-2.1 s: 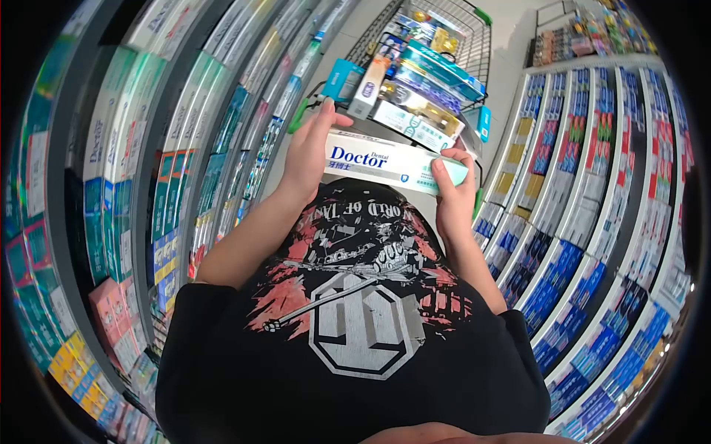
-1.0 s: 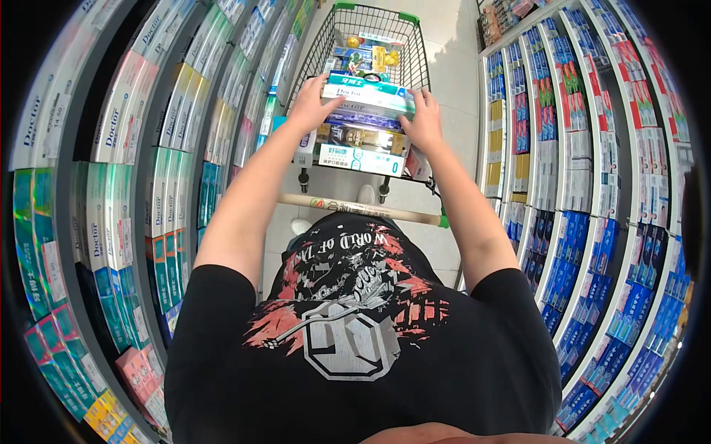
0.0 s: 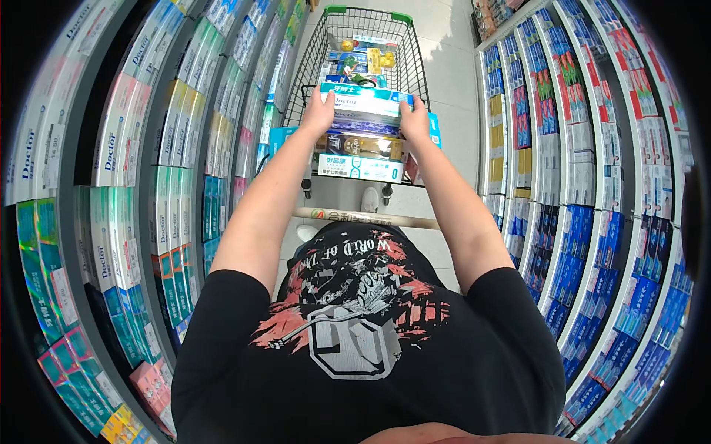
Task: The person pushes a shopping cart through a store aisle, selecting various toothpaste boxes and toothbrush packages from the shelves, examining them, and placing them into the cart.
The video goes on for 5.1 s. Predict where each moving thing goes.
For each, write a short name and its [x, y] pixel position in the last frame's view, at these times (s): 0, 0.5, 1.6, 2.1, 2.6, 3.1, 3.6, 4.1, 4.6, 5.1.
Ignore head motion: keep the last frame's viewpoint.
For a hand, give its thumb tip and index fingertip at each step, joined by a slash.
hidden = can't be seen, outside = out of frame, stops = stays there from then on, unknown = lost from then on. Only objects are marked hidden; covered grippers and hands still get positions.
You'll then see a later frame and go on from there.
green-trimmed wire shopping cart: [361, 105] [361, 105] [371, 89] [377, 71] [369, 50] [363, 30] [354, 22] stops
white and green Doctor toothpaste box: [367, 109] [358, 6] stops
white and pink Doctor toothpaste box: hidden hidden hidden hidden hidden hidden [127, 145] [121, 132] [212, 107] [311, 104]
left hand: [331, 92]/[318, 86] [295, 180]/[289, 168] [323, 163]/[314, 178] [348, 137]/[338, 154] [349, 107]/[342, 122] [339, 75]/[332, 92] [329, 84]/[322, 76] [115, 115]/[87, 127] [198, 107]/[169, 119] [214, 87]/[252, 88]
right hand: [403, 101]/[415, 96] [394, 200]/[397, 194] [412, 175]/[419, 180] [432, 142]/[440, 147] [431, 107]/[438, 112] [417, 71]/[424, 76] [408, 56]/[415, 64] [404, 47]/[410, 53] [329, 32]/[316, 18] [308, 48]/[301, 40]

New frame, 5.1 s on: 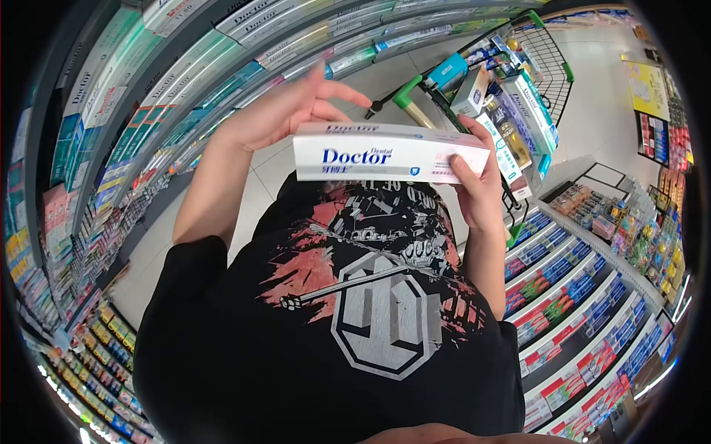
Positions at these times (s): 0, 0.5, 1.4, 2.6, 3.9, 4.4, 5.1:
green-trimmed wire shopping cart: [505, 111] [505, 111] [505, 111] [505, 111] [521, 112] [539, 107] [558, 105]
white and pink Doctor toothpaste box: [389, 154] [400, 178] [465, 173] [523, 119] [577, 100] stops
left hand: [328, 71]/[363, 107] [330, 78]/[381, 125] [462, 92]/[459, 121] [534, 70]/[514, 57] [438, 90]/[428, 71] [463, 79]/[453, 60] [486, 64]/[476, 47]
right hand: [451, 155]/[461, 119] [466, 200]/[496, 156] [504, 211]/[514, 189] [560, 148]/[567, 155] [508, 202]/[510, 208] [525, 190]/[526, 198] [543, 175]/[543, 181]

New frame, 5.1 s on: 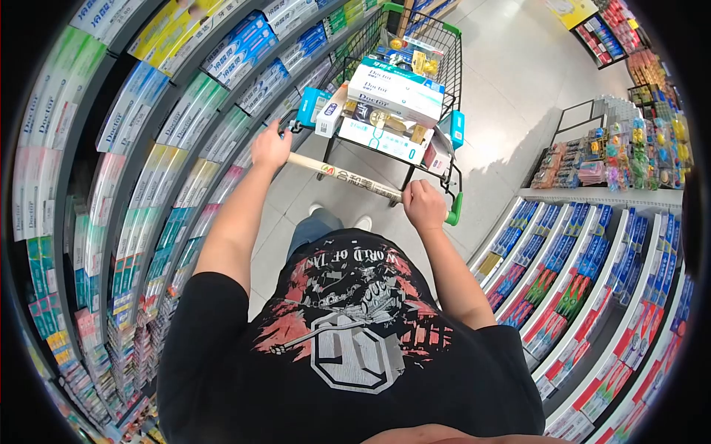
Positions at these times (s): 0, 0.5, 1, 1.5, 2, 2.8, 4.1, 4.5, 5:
green-trimmed wire shopping cart: [394, 100] [400, 89] [414, 73] [423, 72] stops
white and blue Doctor toothpaste box: [126, 104] [126, 104] [126, 104] [126, 104] [127, 107] [197, 106] [363, 97] [423, 50] [438, 36]
left hand: [286, 130]/[278, 120] [297, 113]/[287, 106] [320, 92]/[308, 82] [285, 97]/[279, 84] [125, 119]/[104, 117] [191, 128]/[169, 128] [306, 57]/[335, 82] [295, 47]/[314, 63] [299, 234]/[299, 241]
right hand: [409, 187]/[414, 193] [416, 173]/[418, 175] [434, 146]/[439, 154] [441, 143]/[445, 152] [425, 85]/[429, 94] [225, 90]/[235, 54] [407, 102]/[406, 80] [453, 72]/[458, 56] [460, 54]/[465, 41]

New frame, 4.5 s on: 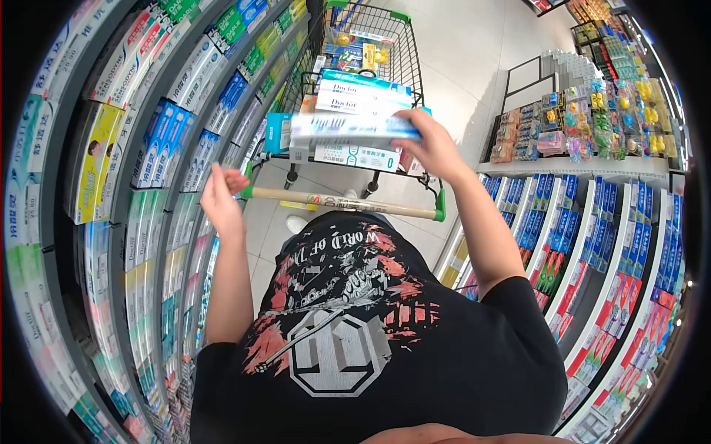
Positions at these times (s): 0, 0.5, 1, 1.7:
white and blue Doctor toothpaste box: [355, 127] [369, 72] stops
left hand: [214, 165]/[240, 172] [283, 296]/[285, 300] [284, 282]/[284, 285] [268, 290]/[264, 288]
right hand: [395, 142]/[397, 117] [397, 86]/[400, 66] [414, 124]/[419, 107] [379, 157]/[378, 140]

